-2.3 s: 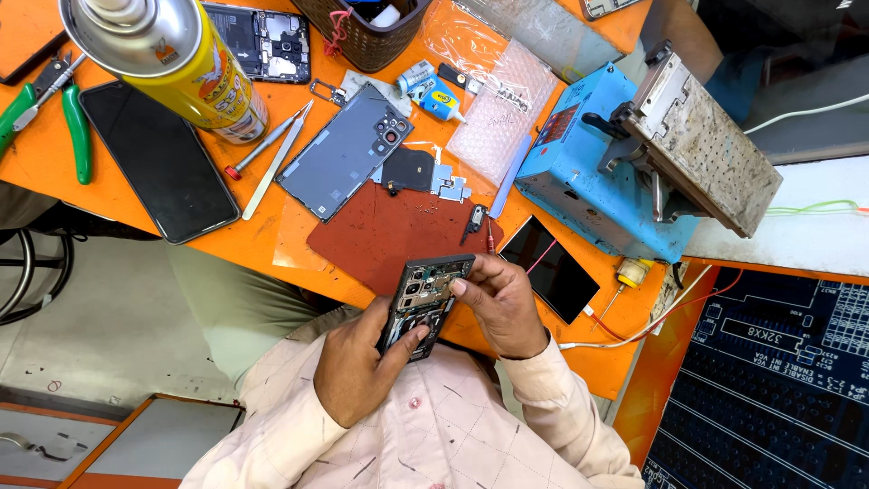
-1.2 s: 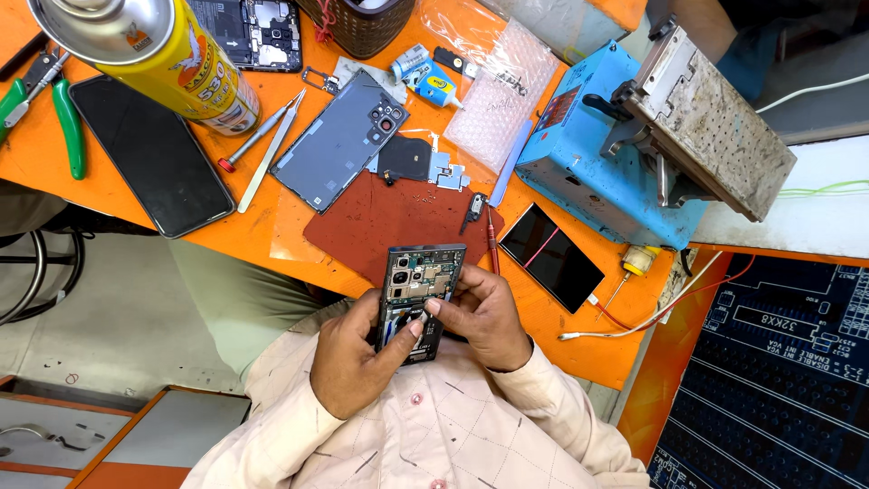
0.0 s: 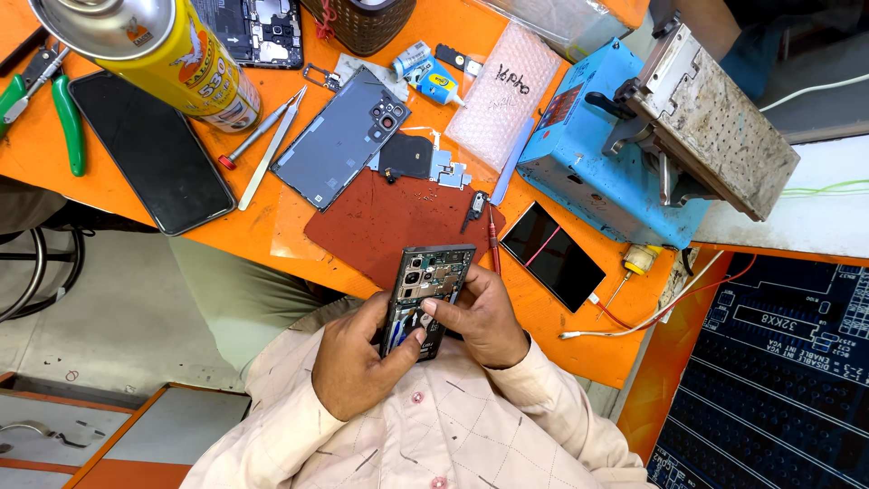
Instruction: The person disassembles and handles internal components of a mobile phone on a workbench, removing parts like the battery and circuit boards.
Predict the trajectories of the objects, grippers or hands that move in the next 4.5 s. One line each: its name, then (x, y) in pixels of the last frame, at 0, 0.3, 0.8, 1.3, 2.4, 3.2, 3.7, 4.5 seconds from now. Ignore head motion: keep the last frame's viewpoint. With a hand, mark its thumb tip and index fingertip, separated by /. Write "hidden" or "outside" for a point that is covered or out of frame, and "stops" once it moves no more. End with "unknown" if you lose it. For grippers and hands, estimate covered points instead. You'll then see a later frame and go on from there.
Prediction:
opened smartphone with exposed internals: (426, 299) (426, 299) (427, 301) (428, 303) (424, 307) (426, 306) (415, 300) (435, 361)
left hand: (419, 337)/(410, 302) (419, 337)/(410, 302) (418, 337)/(413, 301) (415, 327)/(411, 305) (400, 310)/(396, 301) (400, 317)/(397, 298) (398, 305)/(393, 296) (405, 364)/(417, 327)
right hand: (430, 305)/(427, 276) (428, 305)/(427, 278) (430, 306)/(428, 279) (429, 306)/(426, 281) (427, 321)/(421, 296) (441, 312)/(430, 295) (435, 309)/(427, 283) (444, 341)/(409, 331)

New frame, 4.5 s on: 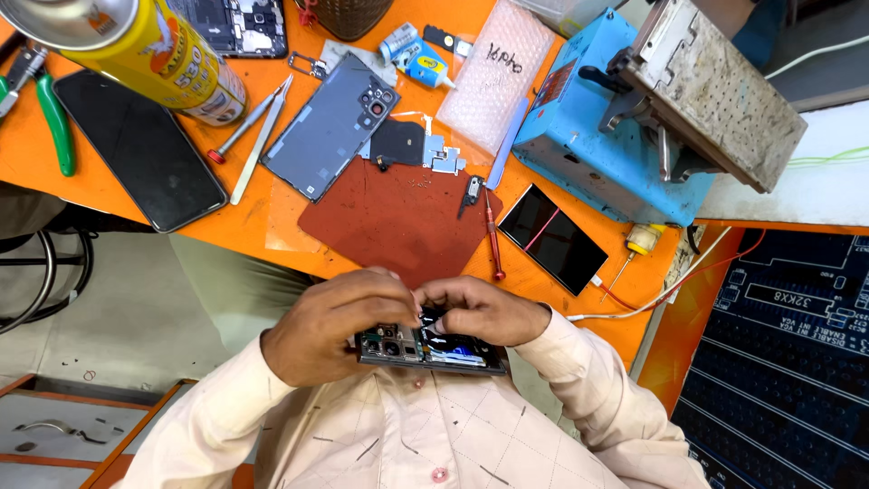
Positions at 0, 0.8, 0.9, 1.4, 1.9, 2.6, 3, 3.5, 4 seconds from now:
opened smartphone with exposed internals: (430, 348) (414, 319) (414, 317) (415, 325) (414, 319) (436, 273) (438, 271) (436, 272) (419, 275)
left hand: (398, 351)/(407, 313) (394, 335)/(412, 313) (400, 335)/(412, 310) (396, 341)/(417, 316) (402, 337)/(418, 312) (416, 275)/(419, 256) (419, 275)/(422, 257) (417, 273)/(419, 254) (401, 292)/(417, 265)
right hand: (440, 327)/(405, 320) (438, 335)/(402, 326) (436, 331)/(405, 332) (434, 339)/(406, 325) (438, 334)/(410, 323) (441, 254)/(408, 288) (441, 254)/(403, 291) (438, 254)/(403, 289) (434, 319)/(409, 251)

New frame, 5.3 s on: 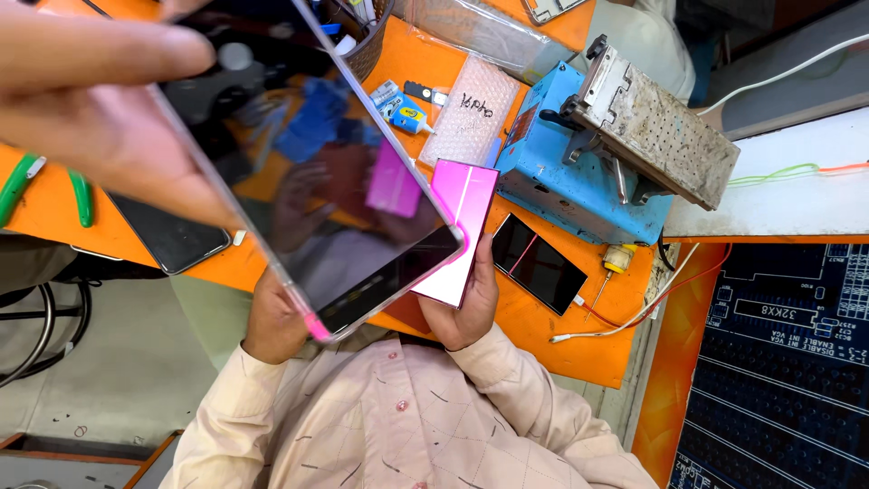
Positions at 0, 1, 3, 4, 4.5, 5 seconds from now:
opened smartphone with exposed internals: (459, 231) (408, 269) (407, 273) (407, 259) (413, 259) (430, 255)
left hand: (334, 292)/(320, 244) (322, 301)/(312, 256) (321, 299)/(313, 260) (323, 298)/(314, 259) (345, 355)/(350, 339) (373, 341)/(372, 287)
right hand: (490, 233)/(453, 215) (445, 235)/(383, 223) (445, 241)/(388, 231) (448, 243)/(390, 230) (455, 244)/(397, 228) (428, 297)/(436, 244)

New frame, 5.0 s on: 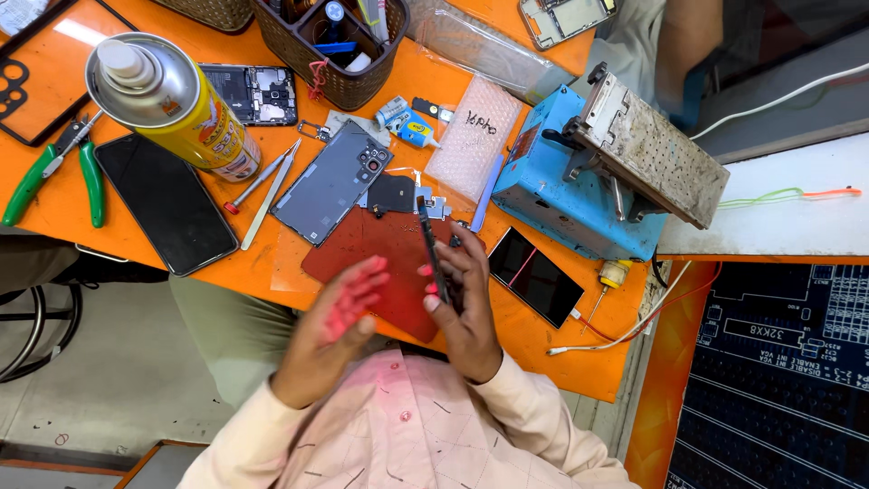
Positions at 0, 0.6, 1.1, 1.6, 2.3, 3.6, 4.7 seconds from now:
opened smartphone with exposed internals: (433, 255) (395, 282) (392, 301) (404, 304) stops
left hand: (376, 340)/(374, 287) (412, 305)/(428, 255) (346, 273)/(429, 269) (356, 273)/(431, 274) (366, 278)/(435, 284) (373, 273)/(434, 296) (371, 270)/(430, 284)
right hand: (431, 297)/(440, 245) (394, 327)/(398, 272) (426, 311)/(436, 268) (422, 295)/(429, 282) (426, 300)/(428, 286) (420, 299)/(422, 286) (414, 302)/(416, 288)

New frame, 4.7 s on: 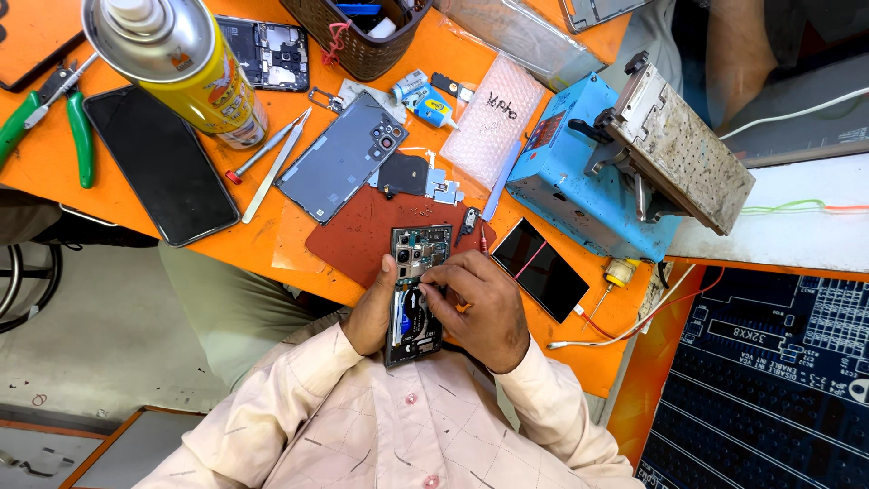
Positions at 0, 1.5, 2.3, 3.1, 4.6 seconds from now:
left hand: (381, 257)/(439, 274) (389, 255)/(438, 269) (391, 262)/(441, 278) (373, 258)/(446, 286) (387, 260)/(448, 292)
right hand: (426, 293)/(429, 279) (427, 292)/(435, 281) (417, 296)/(422, 285) (456, 278)/(460, 265) (452, 283)/(457, 272)

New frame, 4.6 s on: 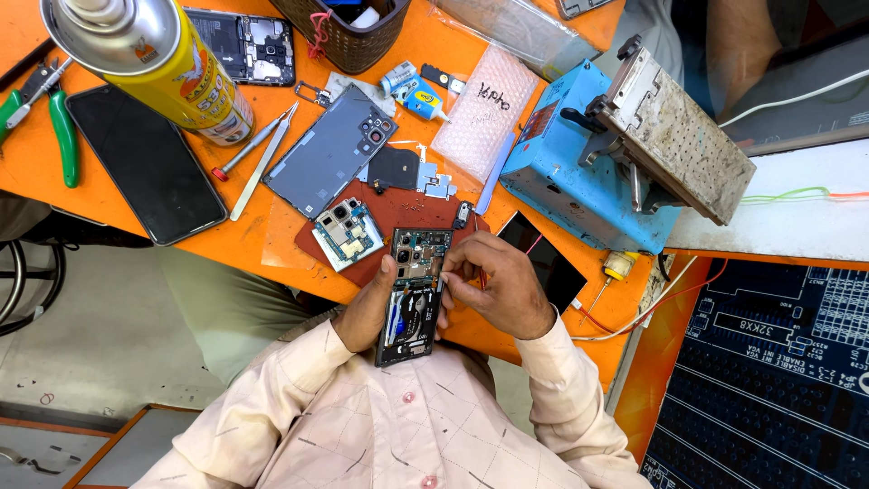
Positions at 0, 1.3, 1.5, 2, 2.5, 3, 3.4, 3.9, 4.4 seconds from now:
opened smartphone with exposed internals: (413, 296) (411, 297) (414, 296) (414, 293) (418, 308) (411, 305) (417, 292) (425, 283) (425, 283)
left hand: (380, 256)/(444, 288) (383, 255)/(444, 284) (382, 252)/(444, 286) (373, 246)/(453, 259) (398, 265)/(439, 284) (402, 318)/(416, 317) (402, 324)/(411, 312) (411, 318)/(401, 314) (410, 321)/(395, 314)
right hand: (447, 279)/(451, 268) (446, 267)/(445, 253) (444, 265)/(445, 251) (460, 294)/(454, 274) (460, 305)/(465, 286) (458, 309)/(459, 283) (455, 311)/(455, 283) (445, 307)/(450, 271) (442, 303)/(446, 265)

